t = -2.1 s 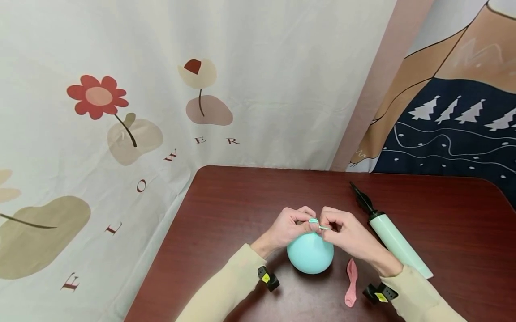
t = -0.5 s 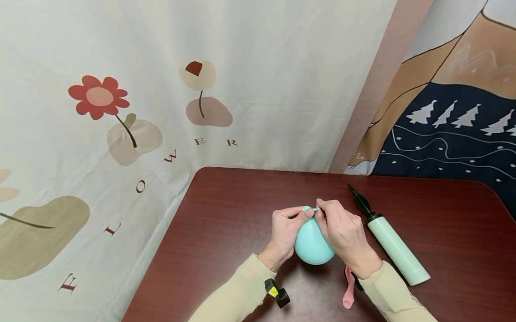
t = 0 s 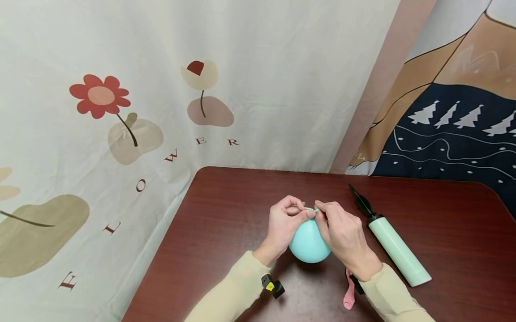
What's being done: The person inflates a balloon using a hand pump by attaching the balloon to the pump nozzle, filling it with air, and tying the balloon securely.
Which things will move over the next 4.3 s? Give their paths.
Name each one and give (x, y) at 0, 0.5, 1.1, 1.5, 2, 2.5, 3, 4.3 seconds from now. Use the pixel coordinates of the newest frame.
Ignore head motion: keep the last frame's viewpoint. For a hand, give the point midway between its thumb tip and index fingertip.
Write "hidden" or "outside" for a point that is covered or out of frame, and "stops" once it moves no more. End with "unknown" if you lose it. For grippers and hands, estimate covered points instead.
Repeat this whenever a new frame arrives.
turquoise balloon: (310, 241) (308, 237) (305, 239) (309, 239) (310, 238) (307, 233) (306, 212) (250, 194)
left hand: (303, 211) (311, 216) (308, 219) (303, 210) (302, 206) (286, 193) (287, 204) (239, 191)
right hand: (310, 207) (312, 211) (309, 213) (309, 213) (303, 214) (299, 223) (306, 202) (335, 209)

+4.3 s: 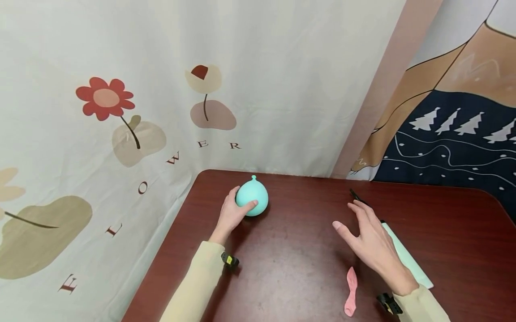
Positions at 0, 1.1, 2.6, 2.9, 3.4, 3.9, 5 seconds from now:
turquoise balloon: (252, 197) (228, 188) stops
pink balloon: (352, 290) (352, 290) (360, 280) (359, 281) (326, 243) (317, 233) (322, 243)
left hand: (240, 194) (234, 188) (343, 297) (337, 288) (319, 244) (308, 230) (321, 252)
right hand: (336, 213) (364, 218) (386, 234) (385, 234) (366, 227) (320, 232) (315, 216)

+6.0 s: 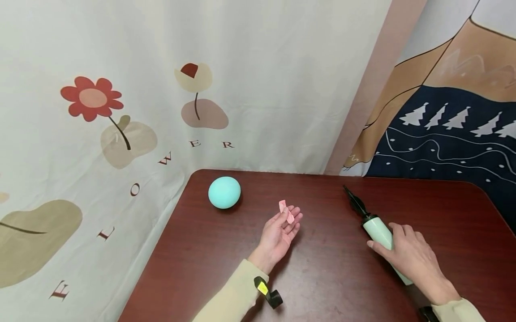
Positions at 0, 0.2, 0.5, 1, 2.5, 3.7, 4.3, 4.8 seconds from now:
pink balloon: (286, 211) (285, 211) (285, 211) (283, 210) (277, 202) (284, 203) (283, 194) (285, 192)
mint green hand pump: (381, 236) (381, 236) (380, 236) (375, 234) (336, 249) (326, 246) (326, 243) (326, 241)
left hand: (284, 208) (283, 207) (282, 207) (280, 206) (276, 198) (292, 209) (284, 201) (287, 198)
right hand: (375, 234) (374, 238) (378, 241) (372, 239) (335, 259) (322, 255) (321, 250) (321, 246)

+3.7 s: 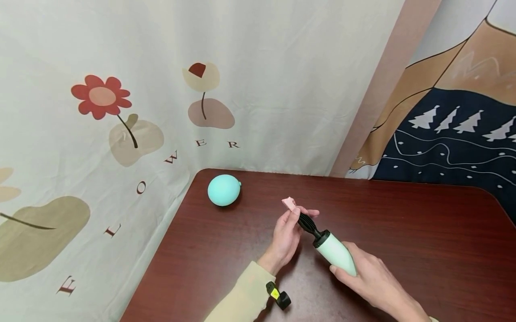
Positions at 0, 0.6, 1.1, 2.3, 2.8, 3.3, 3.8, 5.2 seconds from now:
pink balloon: (289, 204) (289, 196) (290, 193) (265, 187) (255, 179) (267, 175) (267, 184) (243, 169)
mint green hand pump: (332, 250) (331, 246) (331, 244) (311, 244) (313, 247) (312, 236) (313, 236) (314, 247)
left hand: (297, 211) (290, 202) (292, 199) (269, 200) (266, 196) (278, 194) (280, 191) (253, 183)
right hand: (327, 257) (326, 252) (325, 249) (312, 258) (315, 265) (310, 252) (312, 253) (319, 269)

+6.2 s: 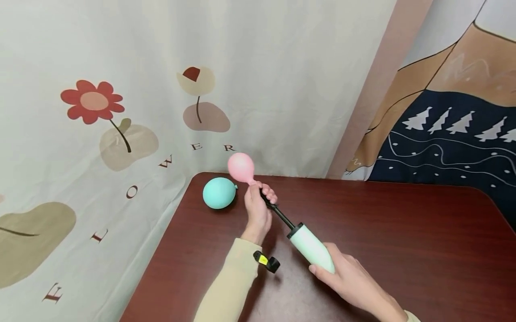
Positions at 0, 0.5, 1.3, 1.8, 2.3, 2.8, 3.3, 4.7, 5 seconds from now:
pink balloon: (241, 167) (246, 170) (227, 167) (259, 177) (235, 166) (247, 174) (251, 174) (245, 172) (222, 167)
mint green hand pump: (304, 241) (305, 244) (304, 252) (298, 239) (299, 244) (307, 251) (297, 239) (297, 242) (304, 254)
left hand: (254, 186) (260, 192) (241, 185) (267, 201) (247, 184) (263, 194) (263, 196) (260, 196) (241, 189)
right hand: (307, 258) (307, 261) (309, 272) (296, 254) (301, 262) (306, 266) (296, 255) (298, 258) (309, 271)

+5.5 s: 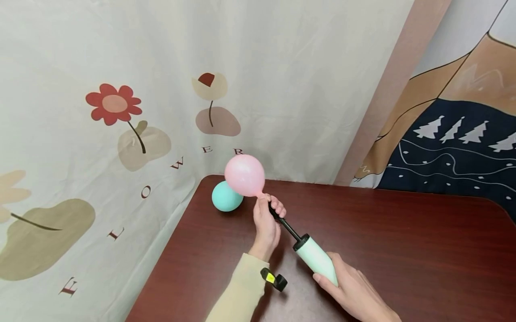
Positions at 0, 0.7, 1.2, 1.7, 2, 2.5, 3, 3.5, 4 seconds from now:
pink balloon: (244, 175) (241, 173) (240, 166) (259, 175) (246, 172) (242, 169) (265, 176) (242, 174) (252, 176)
mint green hand pump: (310, 252) (307, 251) (311, 258) (305, 244) (305, 248) (315, 263) (308, 247) (312, 261) (310, 256)
left hand: (261, 198) (258, 194) (255, 193) (274, 204) (263, 197) (258, 194) (280, 208) (258, 199) (269, 205)
right hand: (311, 266) (310, 268) (314, 275) (304, 258) (308, 265) (319, 280) (308, 262) (317, 279) (313, 274)

